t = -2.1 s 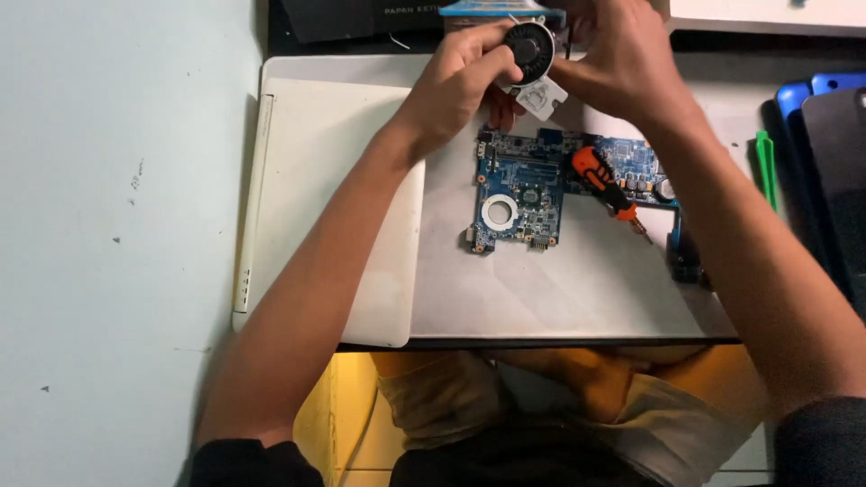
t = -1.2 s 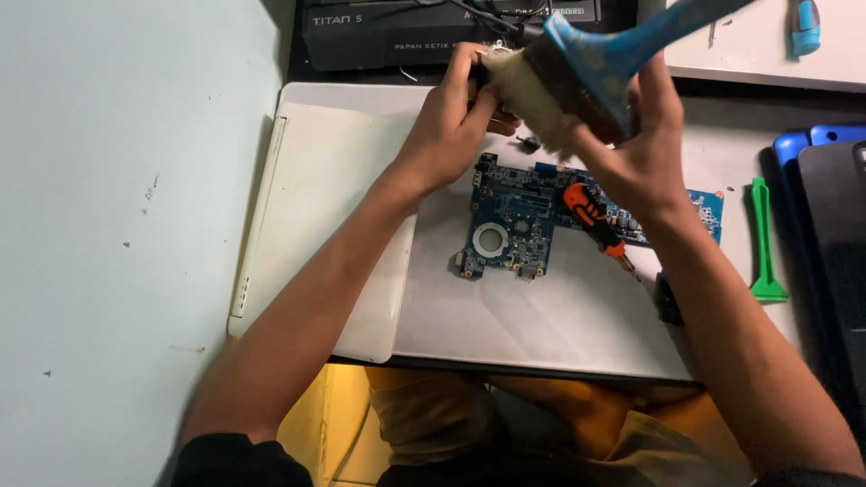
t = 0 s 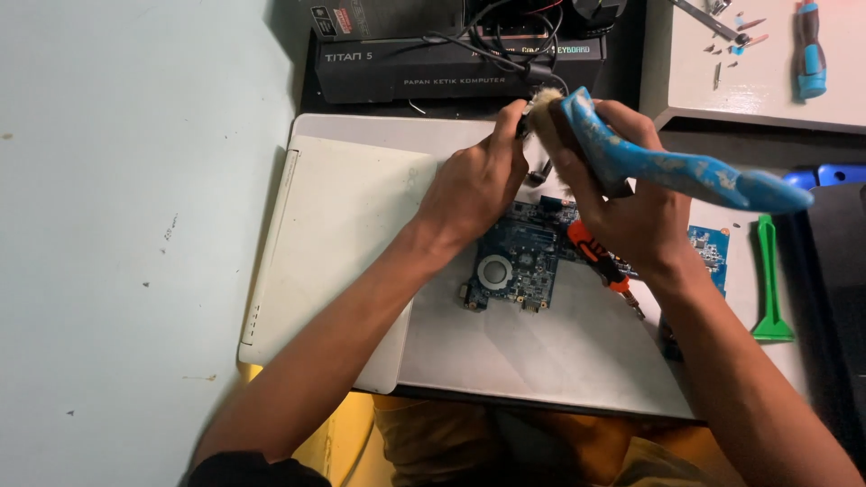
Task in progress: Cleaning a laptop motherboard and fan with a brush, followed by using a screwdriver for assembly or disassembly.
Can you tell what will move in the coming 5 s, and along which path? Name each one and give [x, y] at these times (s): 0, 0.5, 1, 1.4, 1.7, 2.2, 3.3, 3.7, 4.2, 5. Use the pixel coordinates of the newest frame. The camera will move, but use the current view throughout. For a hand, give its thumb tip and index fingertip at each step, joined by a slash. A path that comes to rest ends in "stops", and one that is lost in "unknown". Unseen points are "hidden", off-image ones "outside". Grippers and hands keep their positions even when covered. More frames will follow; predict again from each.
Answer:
blue-handled paintbrush: [622, 156] [616, 169] [608, 176] [594, 188] [615, 158] [616, 168] [600, 181] [600, 188] [619, 185] [608, 195]
left hand: [525, 152]/[525, 106] [524, 145]/[521, 109] [529, 152]/[527, 111] [527, 148]/[530, 101] [522, 141]/[531, 101] [531, 154]/[537, 91] [524, 156]/[531, 88] [519, 160]/[533, 88] [506, 172]/[537, 93] [504, 162]/[533, 96]
right hand: [562, 155]/[596, 109] [558, 175]/[575, 130] [555, 155]/[570, 123] [548, 168]/[555, 135] [571, 148]/[582, 113] [560, 157]/[575, 116] [551, 162]/[565, 116] [553, 168]/[555, 125] [562, 179]/[557, 148] [553, 185]/[548, 154]

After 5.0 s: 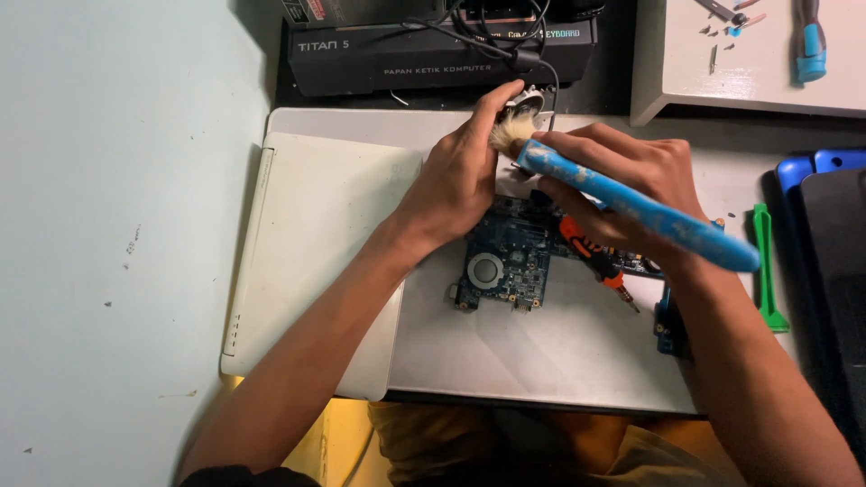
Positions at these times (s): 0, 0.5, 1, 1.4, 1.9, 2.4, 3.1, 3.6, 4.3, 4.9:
small black laptop cooling fan with metal heatsink: [522, 110] [527, 105] [513, 105] [511, 99] [511, 107] [508, 105] [505, 90] [503, 97] [501, 94] [521, 112]
blue-handled paintbrush: [599, 187] [614, 168] [626, 140] [591, 173] [599, 156] [578, 184] [746, 111] [593, 163] [616, 152] [606, 170]
left hand: [490, 154]/[519, 82] [502, 149]/[523, 82] [499, 104]/[512, 92] [503, 121]/[515, 91] [512, 133]/[521, 107] [505, 134]/[517, 92] [489, 109]/[490, 69] [497, 121]/[507, 89] [499, 110]/[510, 91] [519, 133]/[527, 95]
right hand: [542, 177]/[536, 145] [554, 156]/[558, 124] [567, 154]/[570, 106] [543, 146]/[548, 111] [558, 139]/[561, 108] [543, 160]/[534, 125] [683, 87]/[733, 29] [537, 147]/[545, 117] [551, 147]/[588, 96] [547, 128]/[579, 122]

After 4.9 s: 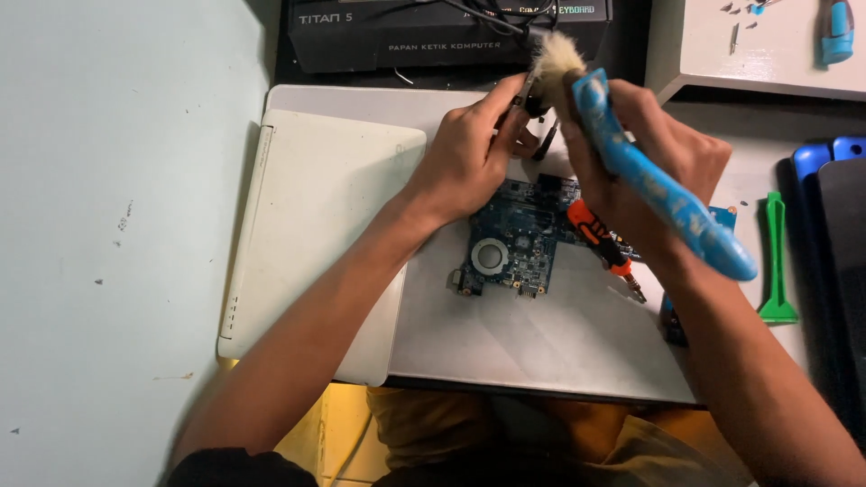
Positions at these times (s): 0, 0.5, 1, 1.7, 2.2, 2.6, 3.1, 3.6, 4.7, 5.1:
blue-handled paintbrush: [621, 154] [620, 161] [645, 133] [627, 146] [606, 167] [606, 166] [630, 139] [599, 165] [611, 164] [614, 171]
left hand: [531, 114]/[540, 74] [512, 107]/[528, 65] [526, 115]/[534, 70] [518, 117]/[529, 74] [518, 113]/[531, 73] [509, 105]/[525, 66] [520, 107]/[526, 70] [523, 110]/[530, 71] [515, 104]/[527, 70] [513, 109]/[527, 72]
right hand: [561, 108]/[594, 103] [546, 141]/[559, 101] [584, 113]/[598, 83] [555, 117]/[574, 94] [552, 131]/[562, 92] [546, 137]/[546, 106] [570, 108]/[584, 88] [553, 132]/[568, 87] [547, 145]/[564, 100] [551, 146]/[560, 105]

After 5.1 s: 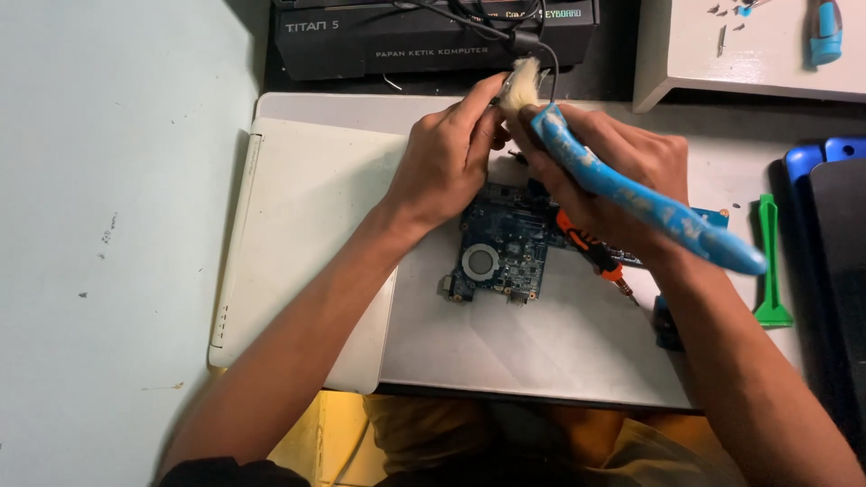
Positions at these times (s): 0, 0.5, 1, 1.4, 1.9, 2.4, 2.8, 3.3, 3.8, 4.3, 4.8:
small black laptop cooling fan with metal heatsink: [506, 89] [515, 89] [508, 88] [519, 72] [506, 88] [512, 97] [511, 95] [518, 101] [517, 99] [516, 93] [519, 91]
blue-handled paintbrush: [597, 176] [607, 159] [603, 165] [639, 139] [607, 152] [613, 169] [611, 162] [613, 161] stops
right hand: [534, 152]/[542, 110] [545, 115]/[562, 87] [536, 134]/[547, 113] [589, 94]/[612, 66] [544, 115]/[565, 84] [544, 153]/[548, 120] [552, 138]/[563, 102] [555, 136]/[568, 90] [556, 144]/[559, 106] [561, 146]/[560, 107] [552, 130]/[562, 93]

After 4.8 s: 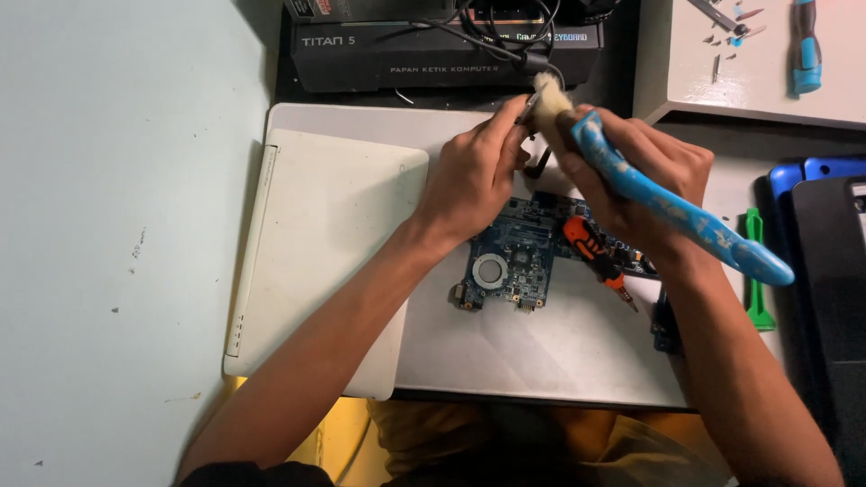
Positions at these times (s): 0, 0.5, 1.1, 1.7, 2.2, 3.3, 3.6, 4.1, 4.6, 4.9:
small black laptop cooling fan with metal heatsink: [532, 111] [523, 113] [530, 112] [529, 121] [531, 118] [525, 113] [528, 111] [525, 108] [509, 105] [506, 101]
blue-handled paintbrush: [626, 177] [609, 181] [632, 174] [627, 178] [629, 170] [617, 188] [627, 181] [631, 184] [655, 137] [673, 107]
left hand: [523, 134]/[533, 96] [517, 130]/[528, 97] [523, 134]/[533, 97] [522, 140]/[538, 106] [524, 140]/[537, 101] [523, 131]/[531, 100] [521, 134]/[531, 98] [518, 126]/[529, 92] [504, 109]/[511, 103] [496, 123]/[507, 105]
right hand: [565, 150]/[576, 116] [556, 162]/[563, 127] [573, 158]/[581, 122] [567, 165]/[561, 133] [567, 132]/[583, 108] [561, 156]/[573, 118] [557, 146]/[579, 118] [557, 143]/[592, 130] [620, 135]/[697, 131] [640, 95]/[721, 92]

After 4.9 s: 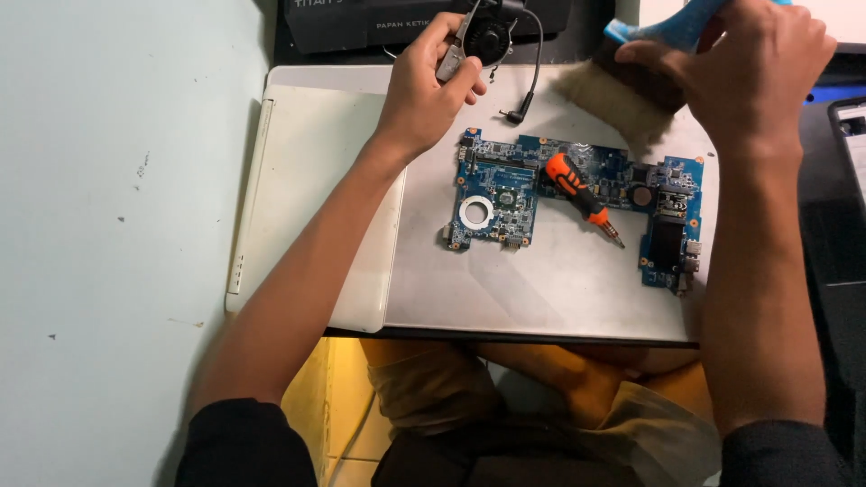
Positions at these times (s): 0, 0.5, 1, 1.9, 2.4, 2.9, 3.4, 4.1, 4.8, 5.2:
small black laptop cooling fan with metal heatsink: [483, 38] [485, 47] [505, 72] [542, 75] [551, 98] [545, 96] [545, 104] [544, 87] [499, 90] [516, 94]
blue-handled paintbrush: [655, 47] [625, 69] [591, 93] [628, 63] stops
left hand: [475, 60]/[485, 43] [489, 61]/[488, 30] [499, 64]/[500, 74] [522, 76]/[489, 94] [516, 72]/[527, 96] [519, 70]/[524, 93] [509, 74]/[523, 96] [505, 77]/[490, 73] [502, 76]/[494, 63] [516, 78]/[513, 71]

